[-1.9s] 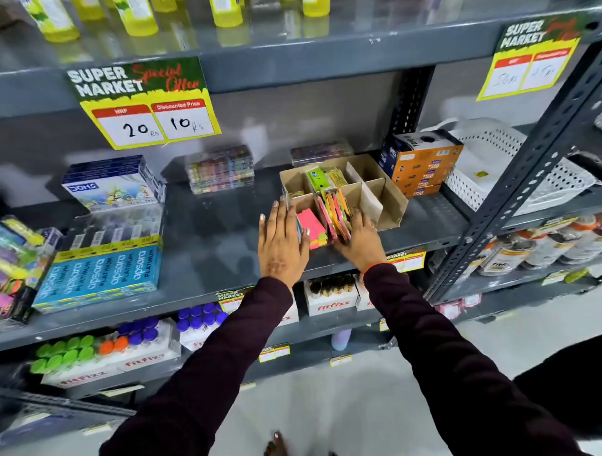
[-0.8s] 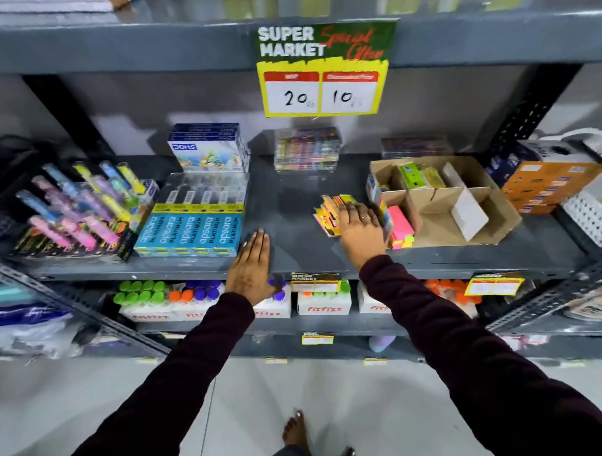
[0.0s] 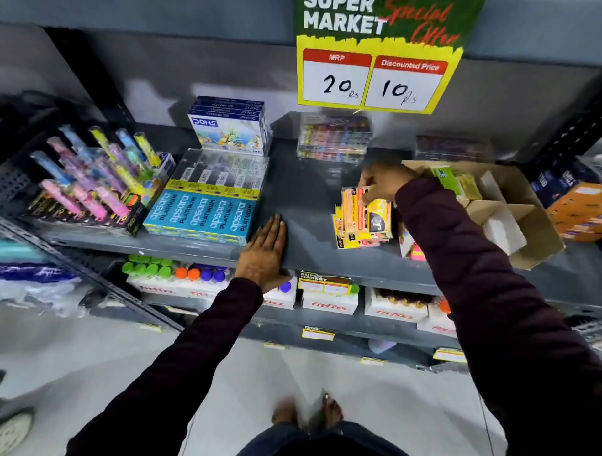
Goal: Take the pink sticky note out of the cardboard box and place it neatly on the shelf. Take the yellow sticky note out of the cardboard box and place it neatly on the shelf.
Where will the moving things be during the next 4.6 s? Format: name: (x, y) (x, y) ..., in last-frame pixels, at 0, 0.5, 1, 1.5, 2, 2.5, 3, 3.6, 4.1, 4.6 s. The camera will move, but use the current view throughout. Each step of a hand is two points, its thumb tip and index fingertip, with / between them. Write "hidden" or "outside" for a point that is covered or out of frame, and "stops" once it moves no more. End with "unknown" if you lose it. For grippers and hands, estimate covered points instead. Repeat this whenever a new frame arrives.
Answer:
orange sticky notes: (365, 212) (319, 177) (326, 177) stops
yellow sticky notes: hidden hidden hidden (349, 219) (280, 180) (286, 181) stops
pink sticky notes: hidden hidden hidden hidden hidden (348, 211) (347, 204) (302, 207) stops
right hand: (362, 201)/(363, 185) (324, 184)/(321, 182) (350, 213)/(352, 193) (355, 220)/(356, 202) (291, 185)/(287, 181) (360, 220)/(360, 198) (360, 201)/(361, 186) (324, 216)/(316, 214) (364, 234)/(361, 205) (348, 178)/(344, 171)

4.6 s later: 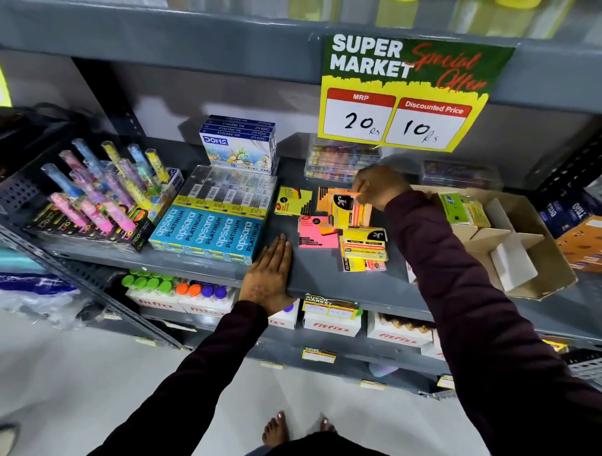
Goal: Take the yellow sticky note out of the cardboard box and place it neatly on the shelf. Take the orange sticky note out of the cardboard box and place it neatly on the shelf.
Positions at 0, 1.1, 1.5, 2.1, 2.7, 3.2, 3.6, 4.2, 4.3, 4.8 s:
right hand: (356, 200)/(352, 193) (353, 242)/(353, 223) (360, 236)/(360, 212) (303, 198)/(291, 192) (324, 214)/(327, 213) (364, 252)/(366, 234) (338, 220)/(318, 210) (327, 248)/(317, 213) (328, 249)/(317, 212) (332, 248)/(339, 212)

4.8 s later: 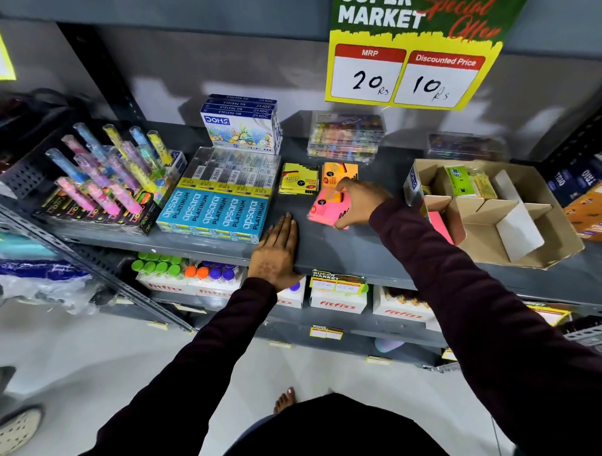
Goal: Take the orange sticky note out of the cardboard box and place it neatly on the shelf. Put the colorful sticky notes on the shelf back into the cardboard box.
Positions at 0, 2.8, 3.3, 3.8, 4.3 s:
orange sticky notes: (340, 174) (339, 187) (365, 190) (359, 203) (454, 168)
pink sticky notes: (329, 207) (477, 236) (477, 236) (477, 236) hidden
right hand: (338, 224)/(344, 188) (338, 209)/(353, 188) (356, 208)/(381, 196) (353, 219)/(375, 211) (427, 176)/(461, 191)

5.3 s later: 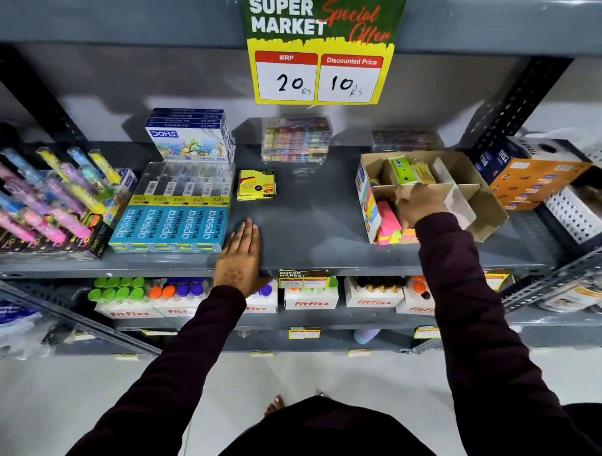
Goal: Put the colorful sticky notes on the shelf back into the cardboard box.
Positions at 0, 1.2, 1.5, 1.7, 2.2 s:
yellow sticky notes: (256, 185) (255, 189) (289, 174) (356, 174) (420, 197)
left hand: (268, 277)/(252, 228) (270, 272)/(251, 225) (274, 281)/(251, 232) (271, 285)/(251, 233) (268, 291)/(256, 233)
right hand: (402, 194)/(410, 196) (261, 204)/(269, 176) (293, 192)/(315, 176) (356, 190)/(389, 188) (409, 204)/(445, 211)

